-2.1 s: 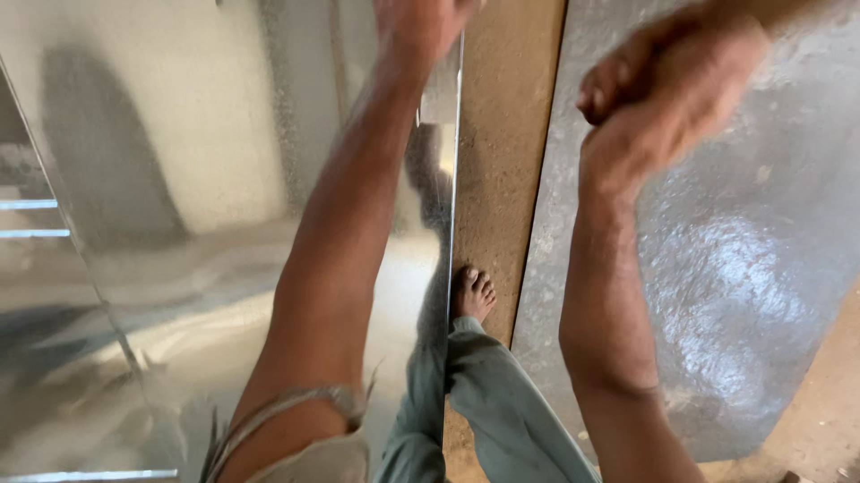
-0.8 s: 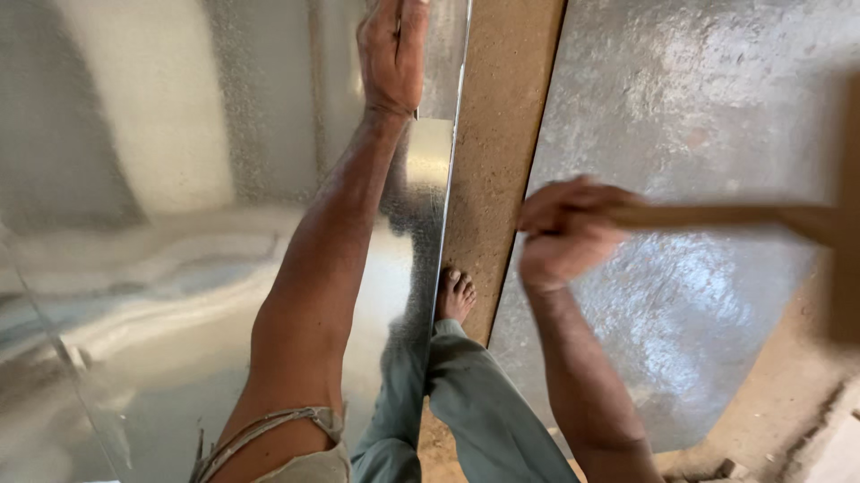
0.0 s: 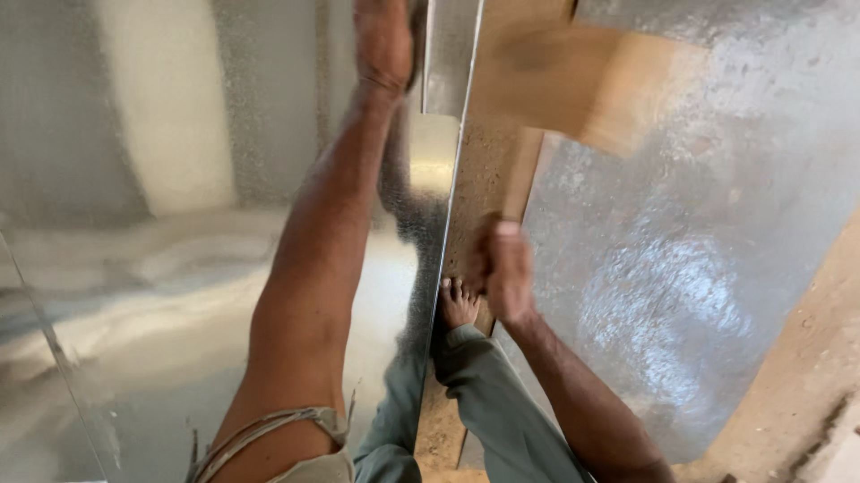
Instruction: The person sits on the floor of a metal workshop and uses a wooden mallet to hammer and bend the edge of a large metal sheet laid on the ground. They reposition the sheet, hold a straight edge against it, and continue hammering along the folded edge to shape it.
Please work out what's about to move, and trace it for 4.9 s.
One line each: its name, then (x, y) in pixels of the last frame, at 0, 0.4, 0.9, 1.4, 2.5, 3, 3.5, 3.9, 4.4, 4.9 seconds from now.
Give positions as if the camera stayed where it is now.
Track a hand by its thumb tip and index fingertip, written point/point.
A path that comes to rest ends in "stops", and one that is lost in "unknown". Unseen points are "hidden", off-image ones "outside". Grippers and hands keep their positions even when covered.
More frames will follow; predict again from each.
wooden mallet: (564, 107) (558, 219) outside outside outside (459, 431) (556, 477) (556, 463) (574, 475) (540, 419)
metal straight edge: (450, 54) (424, 163) (394, 287) (156, 416) outside stops
shiny metal sheet: (222, 228) (222, 228) (222, 228) (222, 228) (280, 259) (277, 245) (364, 282) (381, 277) (402, 275) (439, 270)
right hand: (521, 232)/(490, 242) (506, 312)/(502, 311) outside outside outside (415, 456)/(427, 450) outside (511, 469)/(517, 467) (528, 471)/(534, 470) (492, 430)/(489, 424)

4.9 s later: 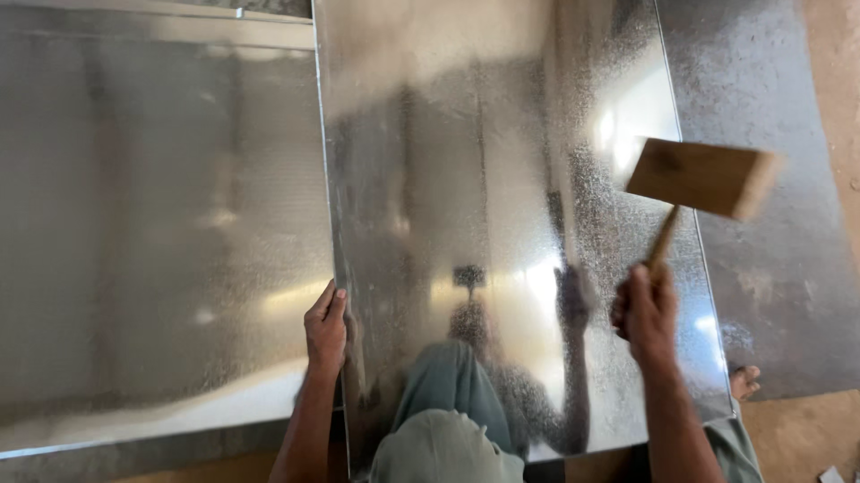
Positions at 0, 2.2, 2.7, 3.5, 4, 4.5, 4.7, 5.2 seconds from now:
wooden mallet: (689, 192) hidden outside outside (605, 481) stops
shiny metal sheet: (511, 215) (504, 138) (504, 138) (535, 284) (561, 274) (663, 287) (748, 304) (780, 363)
left hand: (342, 292)/(336, 278) (533, 100)/(503, 70) (534, 96)/(504, 62) (334, 338)/(306, 322) (337, 335)/(325, 312) (415, 294)/(406, 264) (499, 242)/(498, 218) (435, 363)/(430, 332)

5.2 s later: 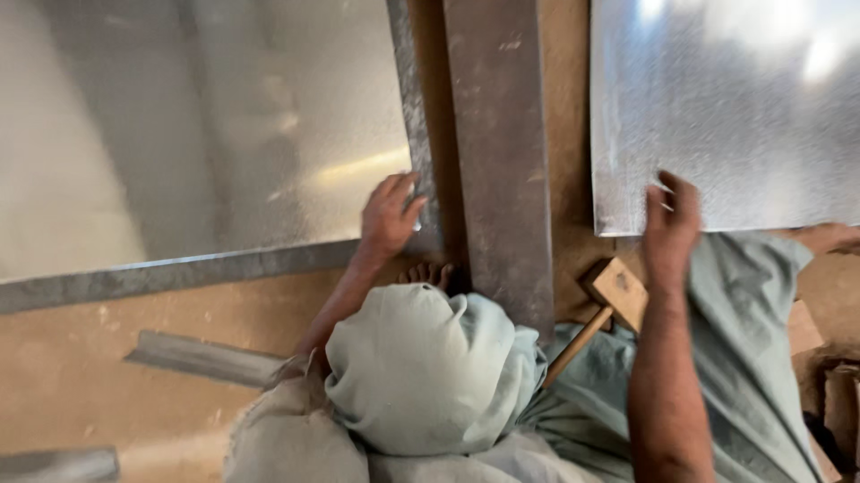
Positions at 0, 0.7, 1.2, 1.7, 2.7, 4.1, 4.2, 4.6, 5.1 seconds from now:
wooden mallet: (611, 306) (611, 306) (611, 306) (611, 306) (709, 252) (604, 138) (604, 162) (546, 212) (595, 214)
metal straight edge: (215, 360) (215, 360) (215, 360) (215, 360) (318, 144) (467, 169) stops
shiny metal sheet: (188, 127) (132, 74) (242, 101) (231, 120) (318, 176) stops
left hand: (426, 198)/(419, 168) (323, 255)/(317, 246) (340, 288)/(338, 274) (291, 304)/(282, 283) (333, 217)/(313, 180) (510, 297)/(529, 261) (504, 288)/(524, 270) (497, 285)/(503, 276) (501, 282)/(502, 273)
right hand: (652, 188)/(662, 174) (376, 146)/(393, 126) (526, 165)/(544, 131) (527, 182)/(543, 149) (654, 294)/(655, 293) (599, 196)/(627, 157) (595, 213)/(619, 175) (576, 259)/(593, 221) (599, 308)/(620, 269)

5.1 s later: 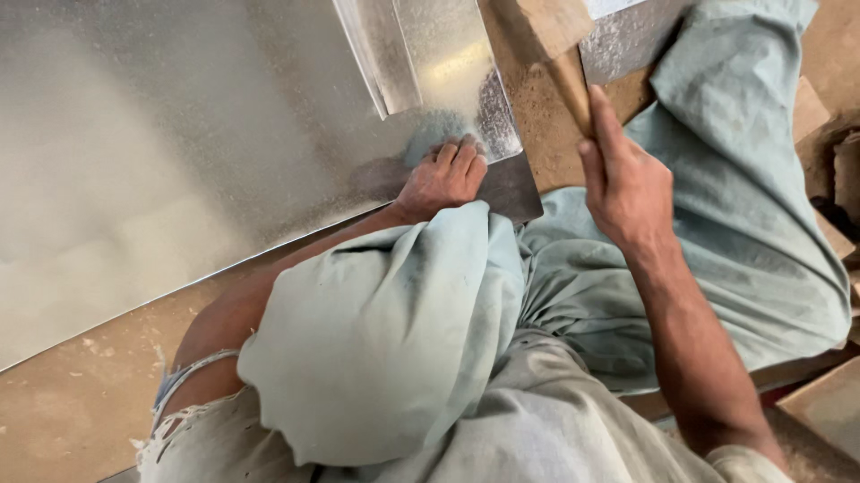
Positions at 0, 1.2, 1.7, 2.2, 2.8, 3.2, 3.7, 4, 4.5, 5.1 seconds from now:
wooden mallet: (554, 40) (602, 142) (551, 143) (555, 102) outside outside outside outside outside outside
metal straight edge: (378, 51) hidden hidden hidden (449, 10) outside outside outside (446, 10) (460, 28)
right hand: (584, 156)/(598, 101) (589, 231)/(597, 204) (576, 225)/(587, 194) (576, 199)/(588, 164) outside outside outside outside (573, 39)/(566, 26) (596, 112)/(581, 120)

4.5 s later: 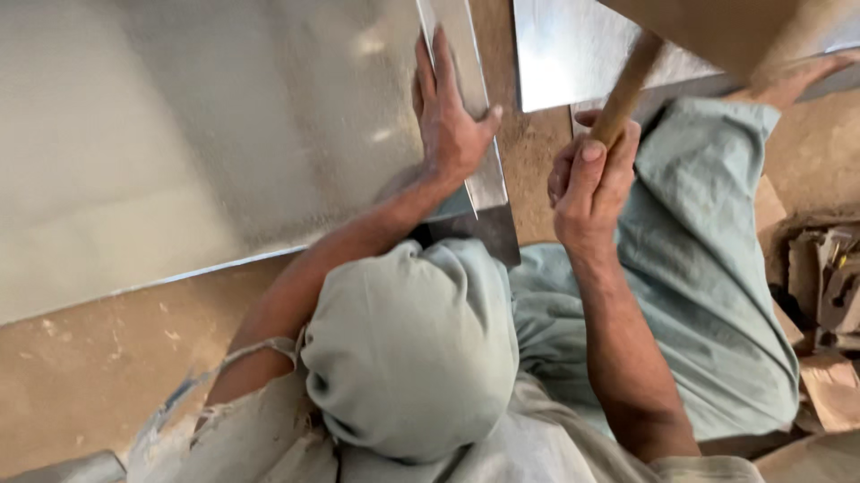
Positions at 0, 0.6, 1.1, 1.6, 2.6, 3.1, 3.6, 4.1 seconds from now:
wooden mallet: (672, 27) (675, 95) (550, 146) (705, 252) (594, 17) outside outside outside
metal straight edge: (465, 94) (470, 114) (475, 128) (480, 144) outside outside outside outside
left hand: (497, 110)/(431, 34) (457, 100)/(426, 52) (460, 100)/(429, 59) (464, 104)/(441, 66) unknown
right hand: (573, 130)/(569, 116) (587, 194)/(573, 197) (571, 241)/(570, 237) (589, 285)/(581, 279) (480, 109)/(491, 114) (474, 85)/(488, 70) outside outside

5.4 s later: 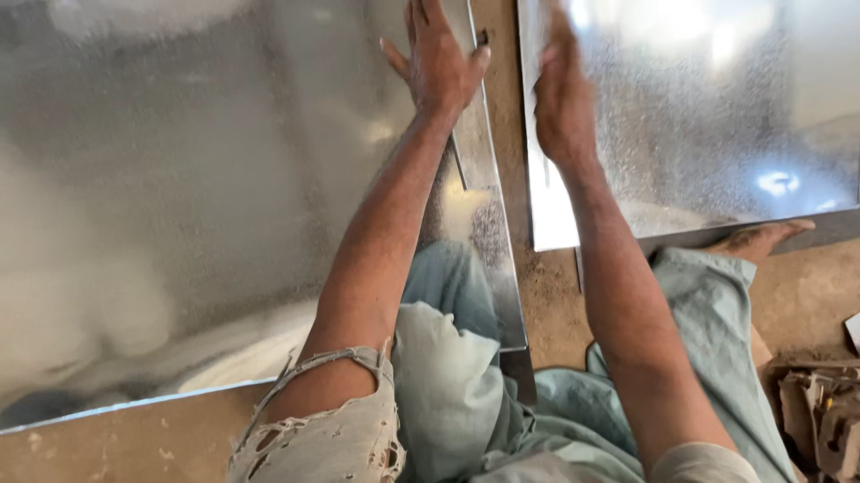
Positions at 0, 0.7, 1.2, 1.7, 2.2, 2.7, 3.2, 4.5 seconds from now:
wooden mallet: hidden (517, 40) (696, 55) (516, 89) (491, 187) (562, 304) (564, 316) (564, 316)
metal straight edge: (465, 81) (468, 91) (464, 93) (460, 95) (396, 28) (278, 267) (185, 480) (185, 480)
shiny metal sheet: (228, 188) (228, 188) (228, 188) (228, 188) (228, 188) (228, 188) (76, 319) (470, 113)
left hand: (486, 46)/outside (442, 26)/(442, 10) unknown
right hand: (589, 37)/outside (584, 110)/(593, 74) (600, 167)/(597, 137) (539, 212)/(525, 213) (542, 264)/(516, 278) (539, 295)/(552, 277) (511, 202)/(514, 208) (481, 366)/(481, 369)

